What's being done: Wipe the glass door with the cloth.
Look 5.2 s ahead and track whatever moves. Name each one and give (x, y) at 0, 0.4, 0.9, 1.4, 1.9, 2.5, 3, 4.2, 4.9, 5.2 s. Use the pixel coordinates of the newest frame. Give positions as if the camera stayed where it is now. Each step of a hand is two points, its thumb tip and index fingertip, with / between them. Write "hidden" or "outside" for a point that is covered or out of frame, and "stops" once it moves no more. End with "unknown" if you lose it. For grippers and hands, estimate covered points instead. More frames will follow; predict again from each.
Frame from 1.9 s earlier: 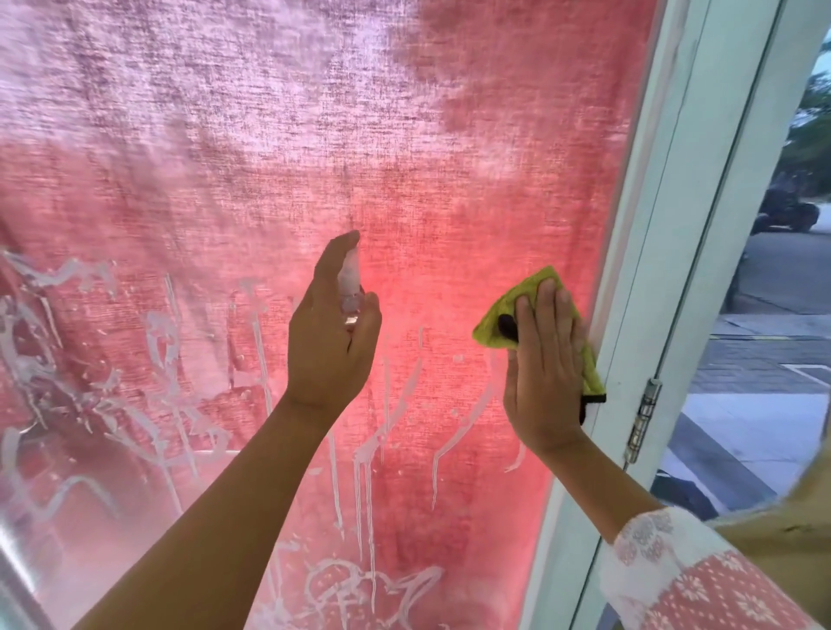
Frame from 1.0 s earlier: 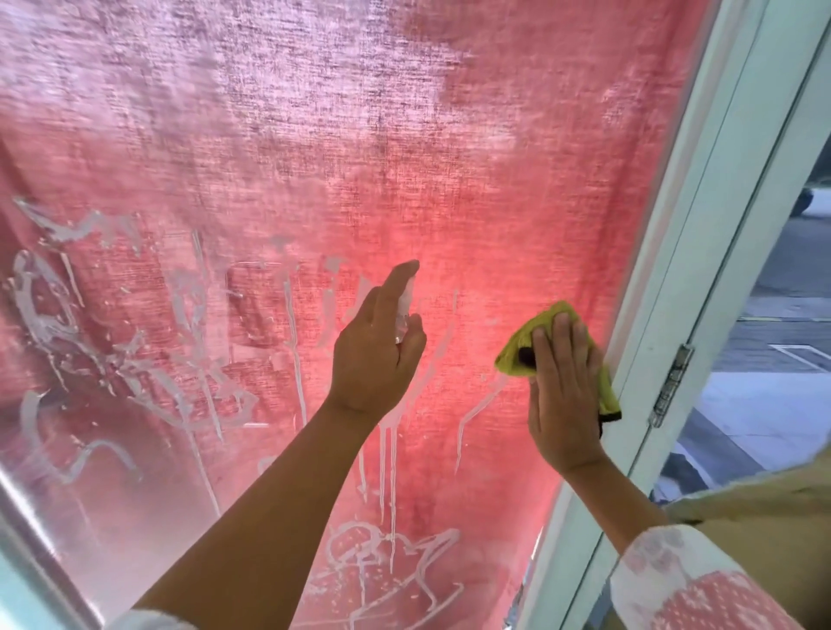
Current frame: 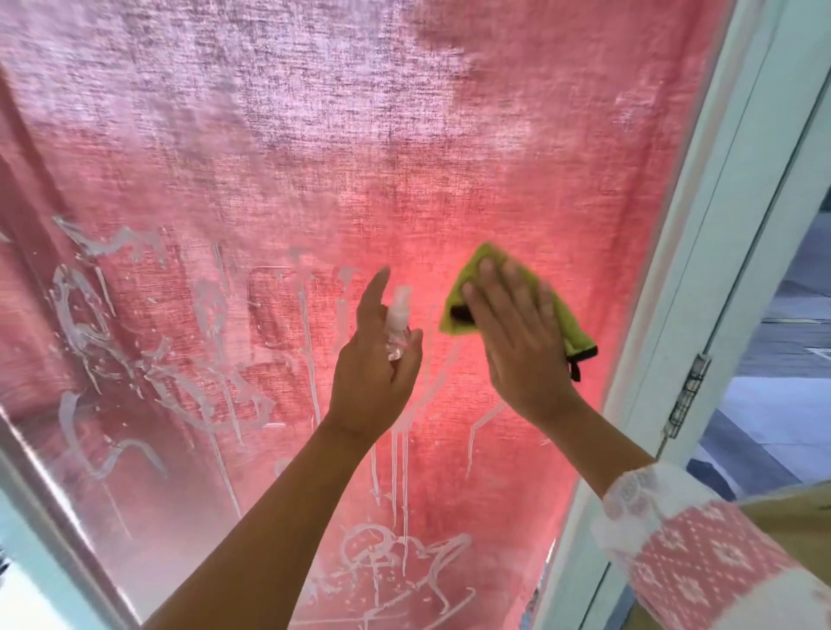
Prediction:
yellow-green cloth with black trim: (513, 305) (535, 269) (557, 231) (541, 274) (500, 256) (462, 260) (420, 233) (352, 246) (348, 297) (346, 339)
small clear spray bottle: (397, 327) (356, 326) (374, 318) hidden hidden hidden hidden (157, 281) (160, 284) (189, 302)
left hand: (416, 328)/(390, 267) (388, 323)/(361, 302) (352, 271)/(396, 336) (338, 270)/(364, 327) (297, 266)/(317, 331) (238, 264)/(264, 328) (219, 267)/(249, 330) (167, 279)/(161, 263) (175, 280)/(167, 272) (220, 301)/(215, 303)
right hand: (496, 313)/(479, 275) (514, 275)/(505, 228) (534, 237)/(533, 184) (519, 281)/(509, 235) (477, 261)/(473, 214) (441, 267)/(437, 213) (391, 238)/(392, 184) (333, 251)/(323, 199) (345, 307)/(306, 270) (334, 340)/(315, 304)

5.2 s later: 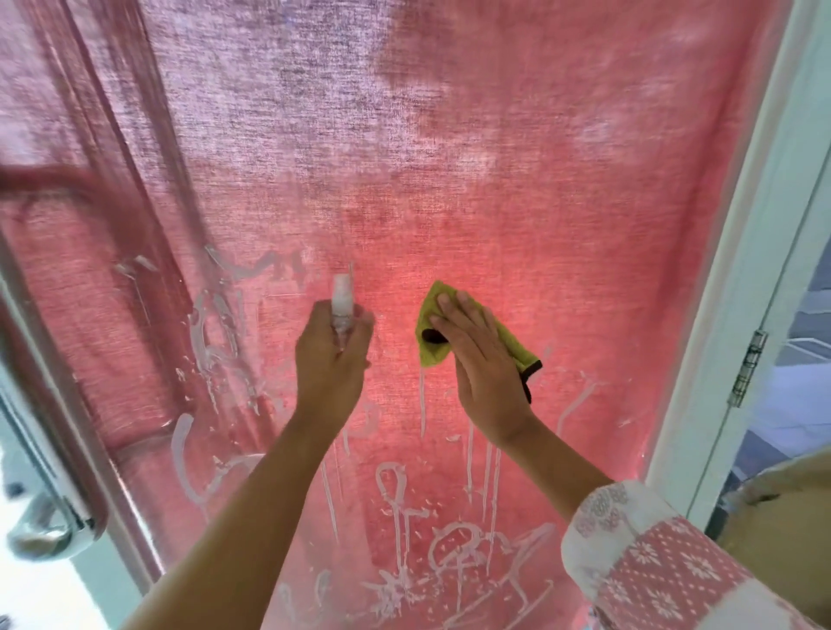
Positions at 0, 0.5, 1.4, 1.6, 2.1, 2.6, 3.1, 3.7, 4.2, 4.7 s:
yellow-green cloth with black trim: (467, 338) (437, 336) (447, 311) (429, 293) (415, 269) (422, 265) (443, 273) (464, 278) (477, 311) (485, 308)
small clear spray bottle: (341, 312) (395, 302) (559, 271) (566, 262) (548, 256) (590, 249) (604, 269) (644, 283) (608, 344) (599, 369)
left hand: (366, 309)/(364, 311) (420, 299)/(434, 287) (421, 277)/(446, 270) (450, 269)/(451, 253) (442, 269)/(417, 218) (440, 266)/(436, 218) (444, 268)/(473, 238) (481, 300)/(484, 240) (496, 331)/(505, 281) (507, 321)/(497, 272)
right hand: (454, 340)/(438, 308) (440, 341)/(422, 308) (554, 281)/(552, 278) (575, 286)/(559, 254) (541, 271)/(555, 221) (587, 259)/(595, 218) (591, 278)/(612, 227) (629, 288)/(649, 236) (593, 354)/(594, 296) (584, 376)/(579, 329)

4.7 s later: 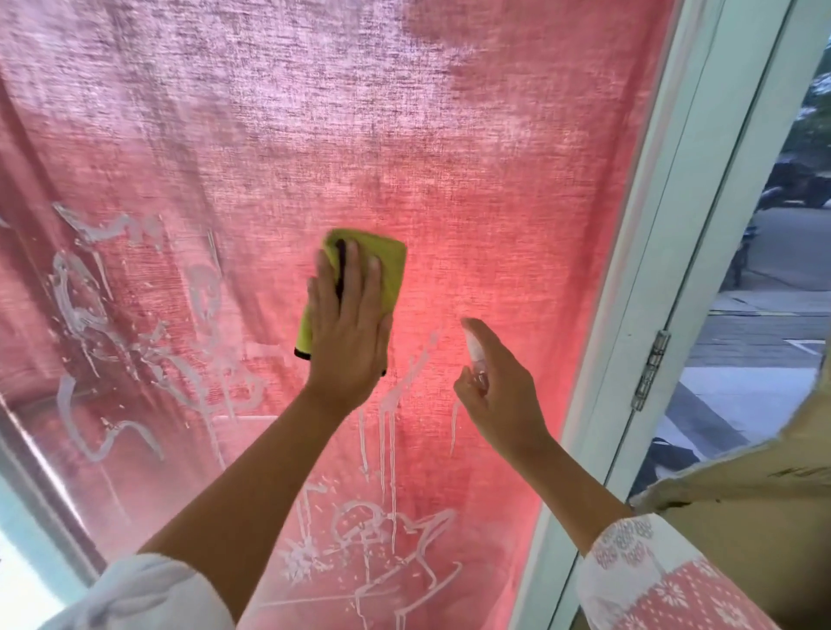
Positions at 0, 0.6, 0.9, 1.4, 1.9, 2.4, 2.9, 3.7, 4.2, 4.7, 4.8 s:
yellow-green cloth with black trim: (355, 288) (414, 338) (411, 333) (453, 342) (500, 385) (509, 413) (511, 376) (493, 453) (468, 410) (418, 396) (416, 401)
small clear spray bottle: (478, 361) (538, 345) (576, 354) (603, 373) (611, 377) (612, 377) (610, 380) (605, 384) (574, 410) (525, 403) (510, 399)
left hand: (383, 304)/(365, 251) (432, 353)/(456, 319) (425, 343)/(438, 304) (456, 353)/(484, 314) (492, 393)/(546, 373) (502, 426)/(553, 401) (531, 389)/(553, 355) (480, 465)/(534, 442) (469, 427)/(499, 393) (426, 409)/(436, 371) (427, 416)/(437, 380)
right hand: (464, 367)/(461, 318) (527, 345)/(540, 298) (567, 347)/(576, 303) (596, 361)/(605, 319) (601, 364)/(611, 328) (602, 365)/(612, 331) (602, 366)/(611, 333) (595, 372)/(605, 339) (567, 397)/(564, 364) (523, 390)/(514, 357) (511, 386)/(501, 351)

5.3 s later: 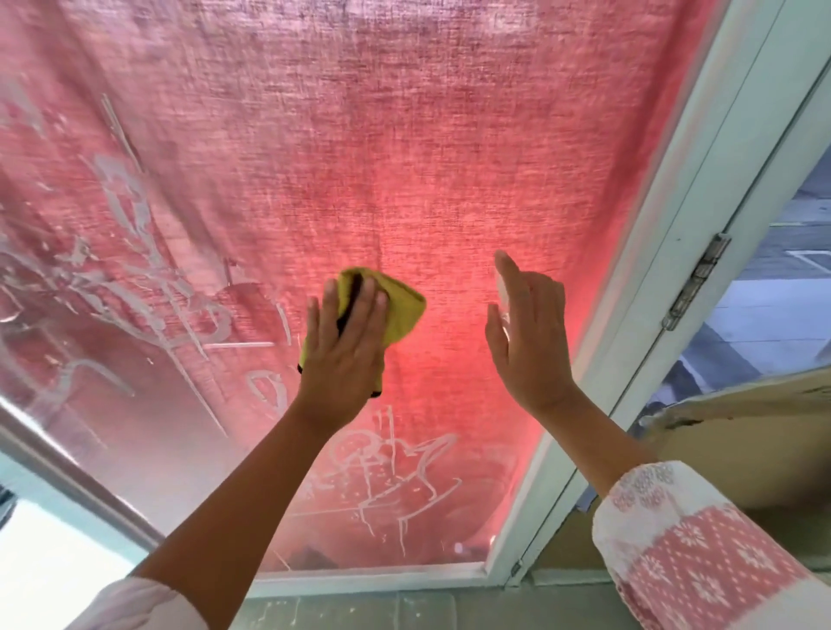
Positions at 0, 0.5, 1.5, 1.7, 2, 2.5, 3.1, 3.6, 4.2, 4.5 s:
yellow-green cloth with black trim: (361, 318) (344, 344) (293, 320) (251, 258) (248, 268) (220, 156) (210, 135) (250, 224) (243, 302) outside
small clear spray bottle: (504, 301) (483, 297) (416, 268) (406, 261) (387, 228) (368, 158) (372, 132) (361, 160) (292, 148) (172, 125)
left hand: (378, 336)/(376, 291) (356, 359)/(367, 321) (318, 337)/(312, 292) (273, 268)/(243, 208) (289, 289)/(253, 232) (283, 156)/(214, 69) (248, 129)/(195, 42) (271, 238)/(265, 171) (258, 308)/(273, 269) outside
right hand: (499, 298)/(505, 253) (485, 286)/(481, 245) (418, 260)/(404, 206) (409, 253)/(392, 194) (381, 230)/(375, 161) (359, 158)/(352, 77) (363, 144)/(358, 50) (355, 172)/(337, 80) (272, 156)/(274, 68) (159, 142)/(131, 23)

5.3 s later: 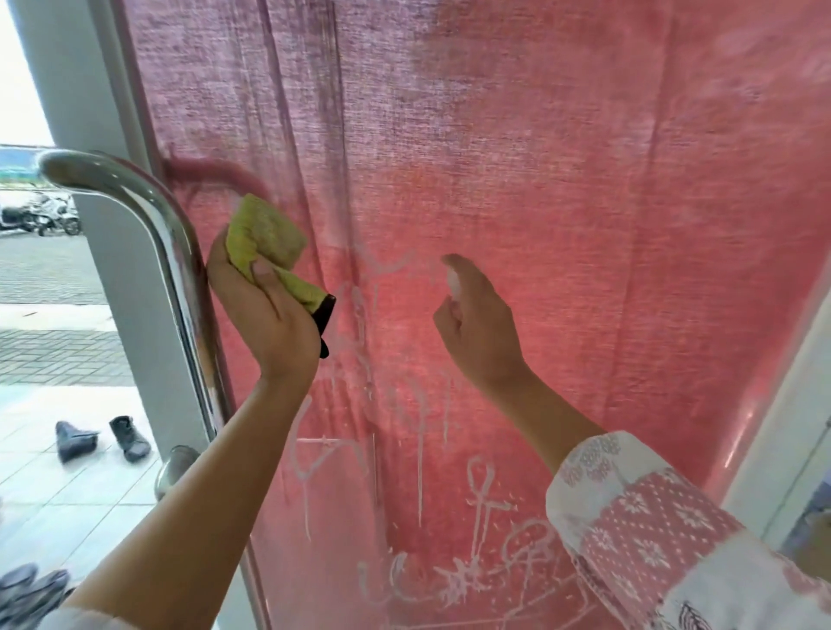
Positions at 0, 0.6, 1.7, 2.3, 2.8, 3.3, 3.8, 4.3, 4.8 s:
yellow-green cloth with black trim: (275, 260) (380, 285) (452, 321) (454, 367) (413, 333) (361, 282) (309, 224) (278, 298) (278, 351)
small clear spray bottle: (454, 294) (553, 283) (561, 294) (566, 299) (496, 303) (491, 306) (487, 300) stops
left hand: (251, 262)/(231, 236) (410, 293)/(411, 248) (457, 337)/(511, 316) (446, 380)/(505, 372) (420, 352)/(460, 320) (388, 285)/(386, 240) (343, 228)/(325, 174) (303, 284)/(266, 245) (306, 342)/(269, 306)
right hand: (448, 298)/(443, 256) (543, 286)/(549, 237) (555, 293)/(557, 254) (556, 299)/(557, 258) (490, 304)/(486, 260) (487, 303)/(483, 260) (474, 295)/(480, 257) stops

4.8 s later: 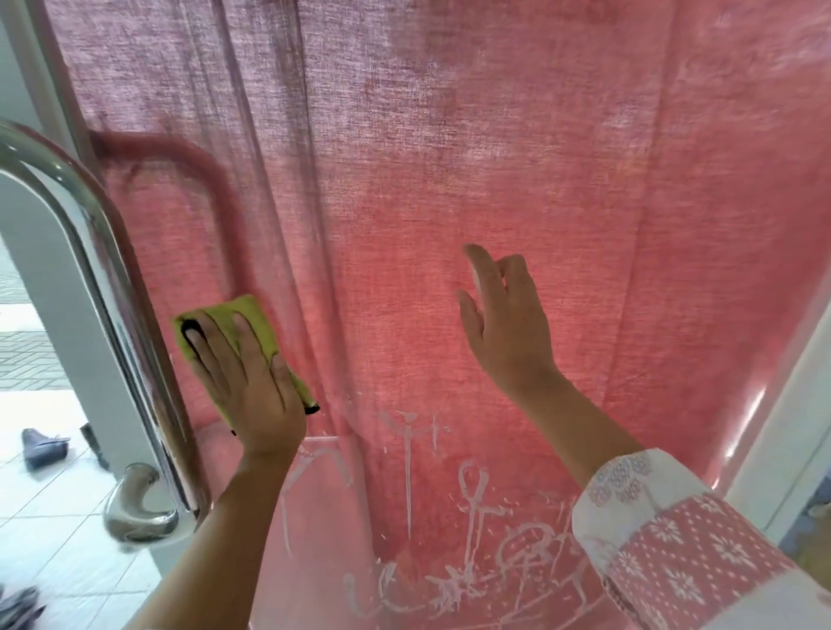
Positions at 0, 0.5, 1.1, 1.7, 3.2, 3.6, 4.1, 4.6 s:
yellow-green cloth with black trim: (238, 357) (221, 350) (288, 401) (329, 376) (358, 351) (420, 423) (440, 370) (409, 389)
small clear spray bottle: (476, 290) (478, 289) (476, 289) (478, 292) (507, 399) (547, 385) (551, 392) (532, 393)
left hand: (271, 346)/(225, 305) (246, 344)/(201, 310) (323, 399)/(296, 353) (363, 386)/(361, 340) (392, 349)/(380, 302) (428, 437)/(480, 414) (464, 384)/(485, 347) (436, 400)/(440, 356)
right hand: (464, 287)/(470, 244) (465, 288)/(468, 247) (464, 291)/(468, 248) (466, 292)/(468, 250) (496, 396)/(488, 358) (533, 381)/(531, 345) (539, 386)/(536, 351) (523, 388)/(517, 355)

